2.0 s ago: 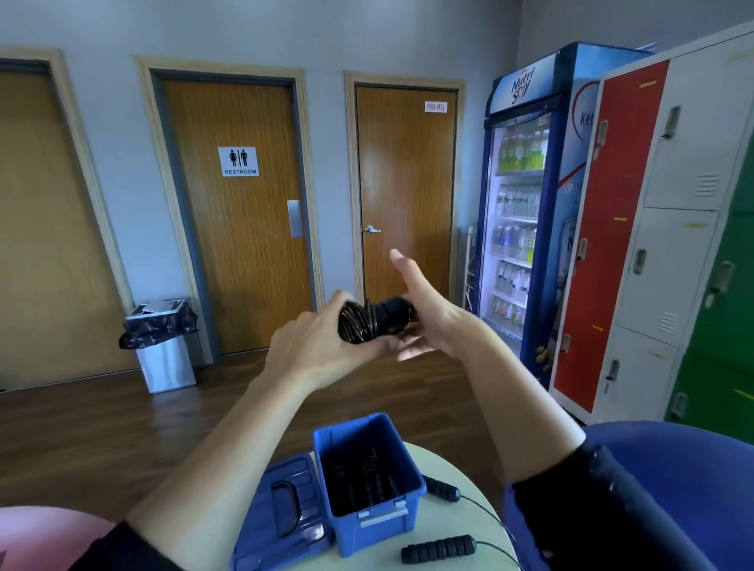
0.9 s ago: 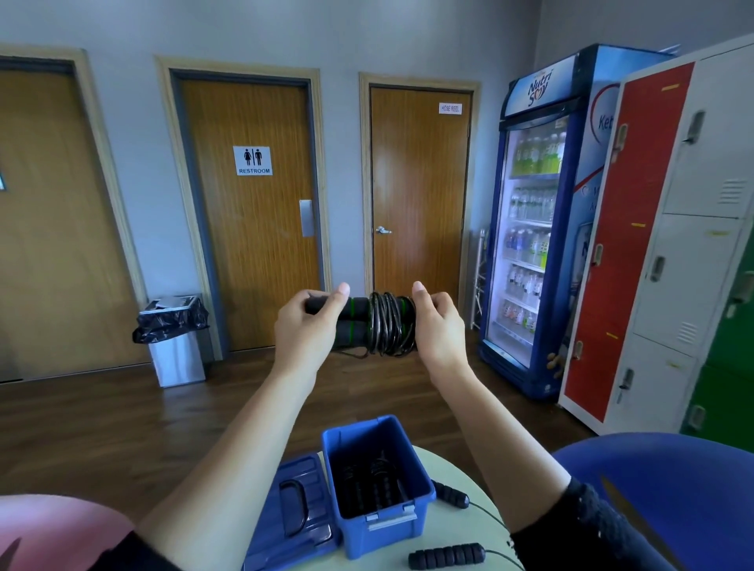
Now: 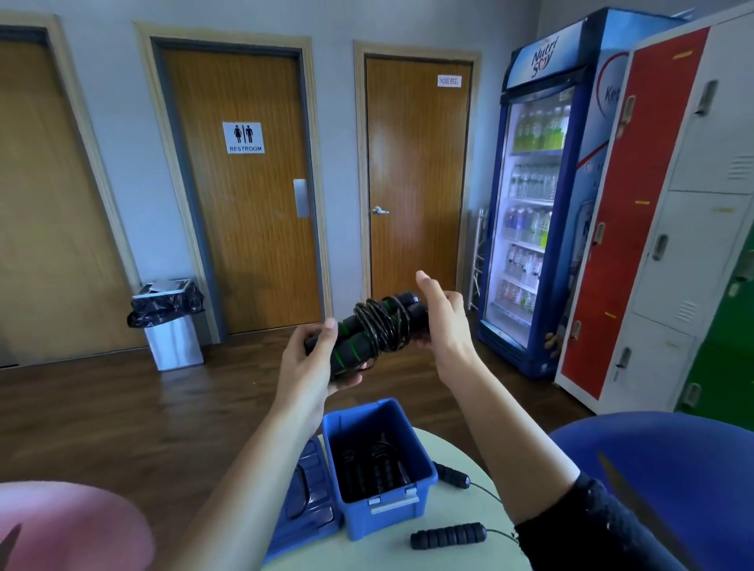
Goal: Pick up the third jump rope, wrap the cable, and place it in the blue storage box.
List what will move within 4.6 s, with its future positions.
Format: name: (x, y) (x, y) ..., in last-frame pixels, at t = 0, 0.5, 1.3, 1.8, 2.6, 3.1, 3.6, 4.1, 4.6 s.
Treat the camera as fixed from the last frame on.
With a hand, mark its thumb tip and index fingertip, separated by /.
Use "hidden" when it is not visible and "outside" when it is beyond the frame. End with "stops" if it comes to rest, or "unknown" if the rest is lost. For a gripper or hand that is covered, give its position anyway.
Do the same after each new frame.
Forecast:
jump rope with green-and-black handles: (369, 332) (345, 390) (358, 464) (356, 468) (358, 460) (354, 469) stops
left hand: (335, 316)/(336, 332) (322, 380)/(321, 387) (332, 440)/(323, 427) (334, 461)/(324, 429) (339, 470)/(321, 443) (340, 478)/(326, 453) (340, 480)/(325, 455) (353, 488)/(347, 493) (443, 543)/(426, 519)
right hand: (418, 270)/(425, 292) (344, 374)/(350, 384) (349, 468)/(366, 454) (347, 476)/(371, 455) (349, 483)/(380, 457) (350, 477)/(371, 460) (350, 487)/(373, 460) (388, 463)/(395, 445) (475, 481)/(481, 469)

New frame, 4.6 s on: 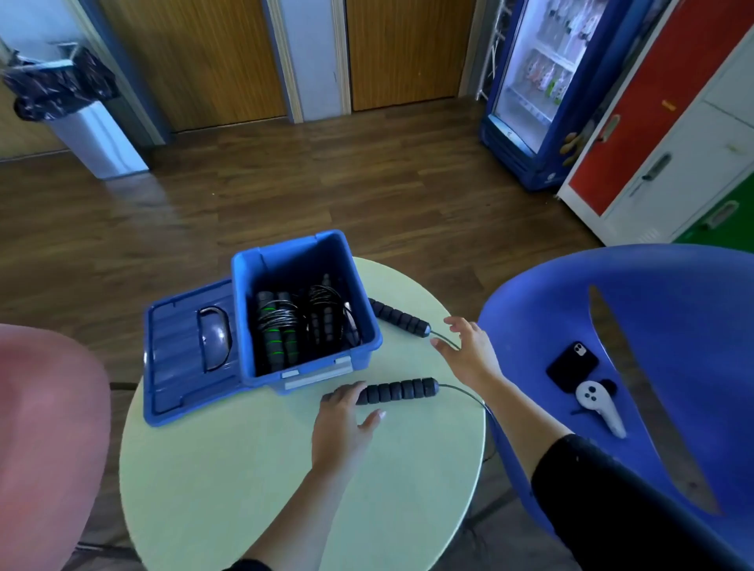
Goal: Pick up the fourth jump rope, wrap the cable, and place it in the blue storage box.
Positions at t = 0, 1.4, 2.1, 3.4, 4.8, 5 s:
jump rope with black foam handles: (396, 391) (437, 368) (410, 353) outside hidden outside
left hand: (381, 407)/(366, 377) (400, 380)/(403, 352) (369, 359)/(375, 323) unknown
right hand: (434, 337)/(445, 320) (464, 381)/(448, 345) (439, 402)/(426, 333) outside outside outside

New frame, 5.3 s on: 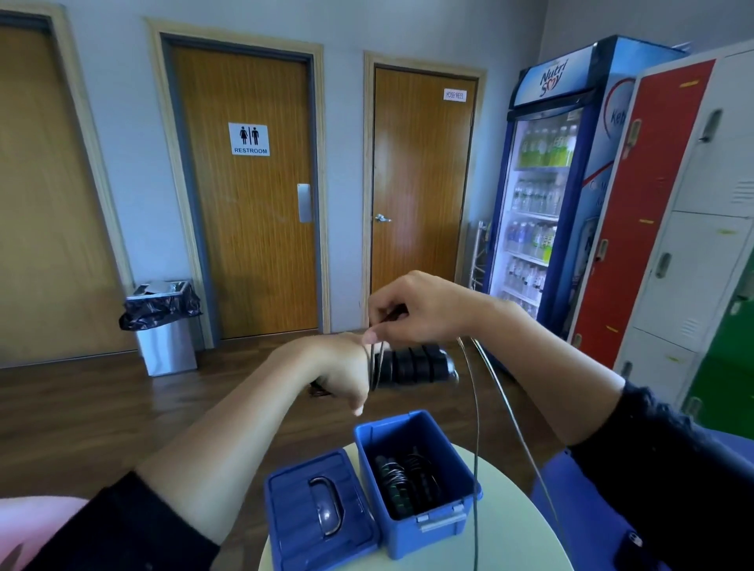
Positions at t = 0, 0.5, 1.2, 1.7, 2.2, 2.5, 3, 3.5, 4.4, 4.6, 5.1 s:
jump rope with black foam handles: (386, 367) (349, 312) (375, 367) (330, 297) (338, 320) (360, 359) (345, 299) (314, 310) (337, 306) (316, 296) (364, 366)
left hand: (367, 411)/(373, 377) (376, 357)/(387, 308) (373, 419)/(382, 333) (357, 343)/(376, 310) (356, 363)/(348, 320) (349, 408)/(374, 348) (374, 339)/(385, 305) (338, 346)/(317, 312) (364, 351)/(370, 327) (345, 332)/(329, 314) (354, 424)/(375, 370)
right hand: (360, 335)/(383, 333) (393, 325)/(403, 362) (360, 328)/(364, 315) (377, 301)/(387, 350) (376, 317)/(382, 309) (364, 330)/(376, 310) (387, 298)/(405, 344) (376, 331)/(392, 363) (362, 300)/(373, 356) (366, 329)/(376, 370) (349, 321)/(366, 316)

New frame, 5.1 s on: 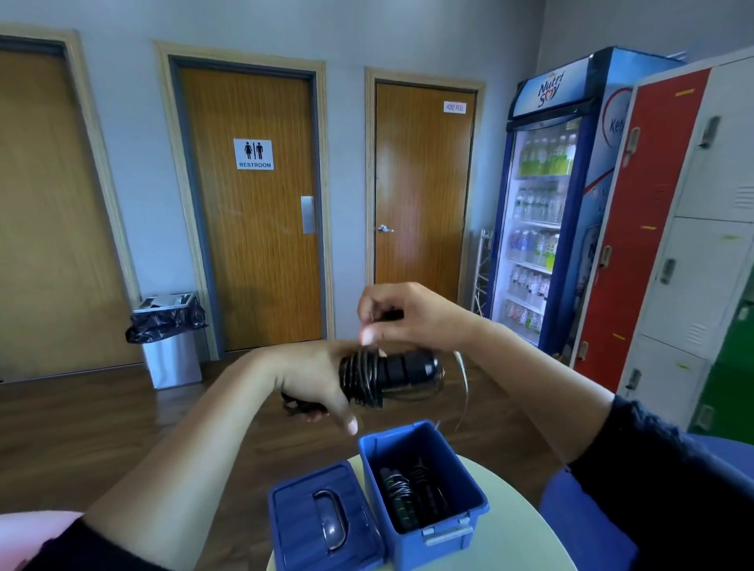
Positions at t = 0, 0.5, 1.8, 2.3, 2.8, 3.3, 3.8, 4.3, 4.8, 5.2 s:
jump rope with black foam handles: (365, 377) (332, 308) (377, 392) (377, 399) (377, 397) (371, 388) (365, 387) (341, 367) (333, 367) (351, 356)
left hand: (356, 434)/(377, 380) (364, 348)/(356, 323) (396, 403)/(397, 394) unknown
right hand: (350, 332)/(367, 327) (363, 336)/(369, 380) (391, 338)/(387, 347) (418, 342)/(397, 350) (414, 340)/(409, 336) (397, 333)/(389, 323) (380, 340)/(366, 317) (371, 332)/(379, 346) (365, 356)/(365, 369) (424, 301)/(398, 333)

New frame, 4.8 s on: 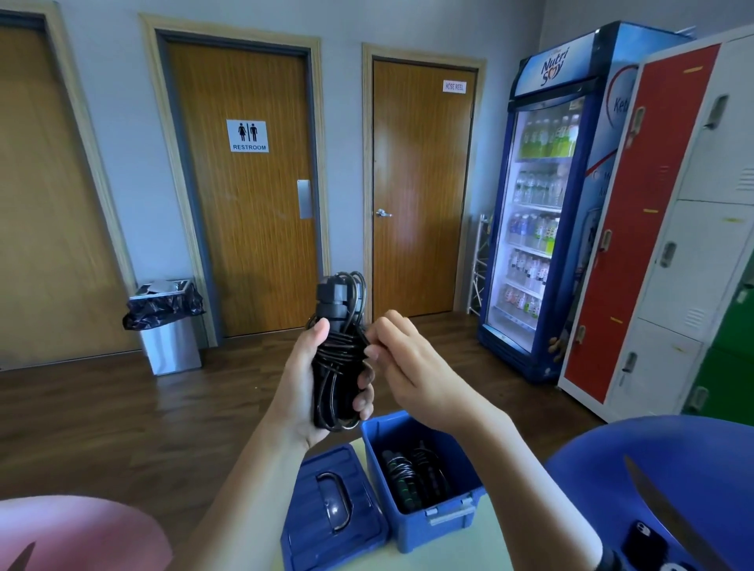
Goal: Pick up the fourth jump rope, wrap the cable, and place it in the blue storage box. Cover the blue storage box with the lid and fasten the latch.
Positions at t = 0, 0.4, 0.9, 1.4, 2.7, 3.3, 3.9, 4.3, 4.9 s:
jump rope with black foam handles: (339, 351) (357, 340) (370, 350) (369, 336) (410, 340) (443, 418) (426, 458) (428, 456) (433, 453)
left hand: (336, 322)/(379, 343) (393, 337)/(372, 325) (400, 398)/(375, 316) (341, 301)/(343, 311) (373, 321)/(382, 344) (416, 419)/(414, 424) (402, 467)/(383, 442) (405, 480)/(385, 453) (400, 482)/(385, 457)
right hand: (371, 340)/(372, 353) (432, 283)/(404, 316) (388, 298)/(390, 329) (409, 292)/(411, 310) (438, 312)/(438, 336) (437, 405)/(443, 403) (422, 455)/(433, 433) (425, 470)/(422, 434) (428, 472)/(432, 435)

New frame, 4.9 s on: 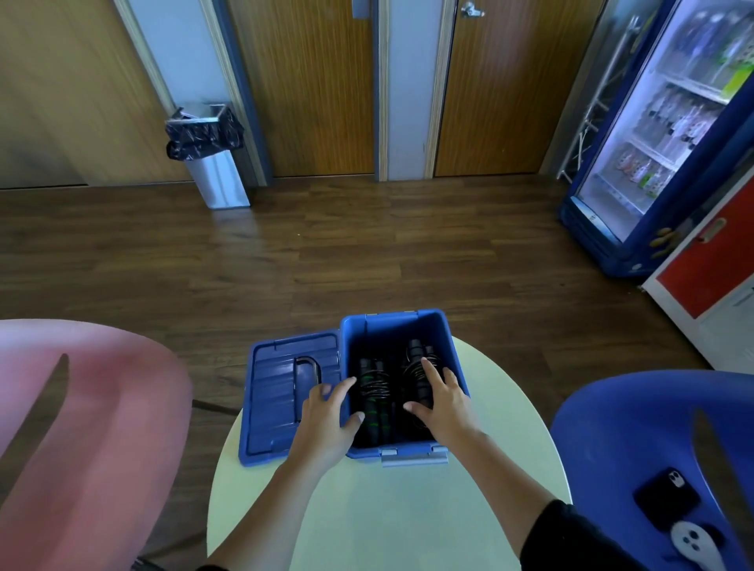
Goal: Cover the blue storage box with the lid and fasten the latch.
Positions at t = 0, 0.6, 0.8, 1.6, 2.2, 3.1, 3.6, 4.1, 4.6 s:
blue box lid with black handle: (292, 394) (292, 394) (287, 394) (268, 399) (363, 378) (408, 386) (405, 393) stops
left hand: (362, 408)/(354, 372) (252, 400)/(241, 378) (245, 411)/(229, 385) (214, 426)/(220, 408) (299, 395)/(305, 382) (361, 347)/(334, 324) (378, 312)/(368, 323) (375, 304)/(370, 303) (371, 320)/(363, 305)
right hand: (404, 401)/(425, 355) (287, 376)/(308, 362) (291, 393)/(327, 375) (278, 413)/(319, 373) (383, 396)/(425, 348) (433, 332)/(452, 317) (403, 301)/(405, 317) (397, 301)/(411, 304) (403, 321)/(404, 302)

